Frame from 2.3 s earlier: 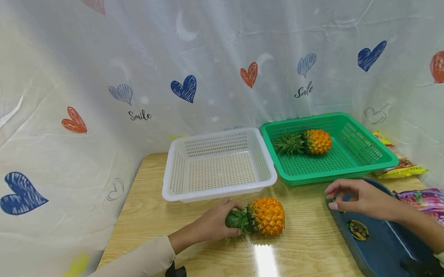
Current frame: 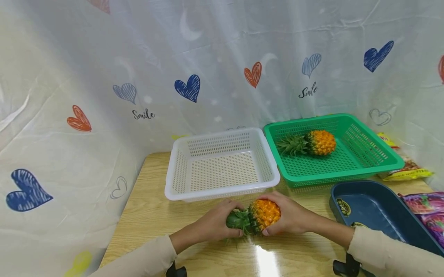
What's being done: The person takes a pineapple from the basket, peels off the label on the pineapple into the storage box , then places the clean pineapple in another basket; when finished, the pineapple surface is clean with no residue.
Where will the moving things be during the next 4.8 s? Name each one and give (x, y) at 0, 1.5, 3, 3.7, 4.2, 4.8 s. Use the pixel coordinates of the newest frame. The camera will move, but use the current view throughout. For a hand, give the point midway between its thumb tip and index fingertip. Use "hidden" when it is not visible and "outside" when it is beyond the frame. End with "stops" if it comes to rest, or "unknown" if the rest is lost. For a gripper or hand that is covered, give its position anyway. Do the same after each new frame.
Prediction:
small orange pineapple with green crown: (257, 216) (296, 200) (322, 147) (329, 145) (331, 143) (329, 147)
left hand: (244, 223) (217, 189) (214, 195) stops
right hand: (259, 215) (300, 193) (326, 142) (332, 139) stops

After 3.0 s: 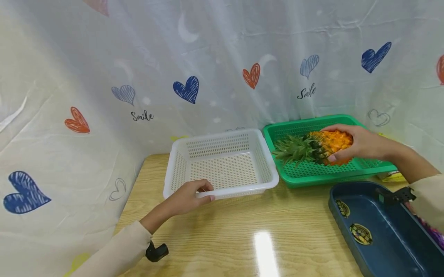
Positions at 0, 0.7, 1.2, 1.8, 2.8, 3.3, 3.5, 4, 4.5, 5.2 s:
small orange pineapple with green crown: (321, 148) (327, 146) (330, 144) (328, 148) (326, 157) (326, 157) (324, 159) stops
right hand: (324, 143) (331, 140) (331, 137) (330, 140) (325, 149) (324, 148) (326, 150) (326, 154) stops

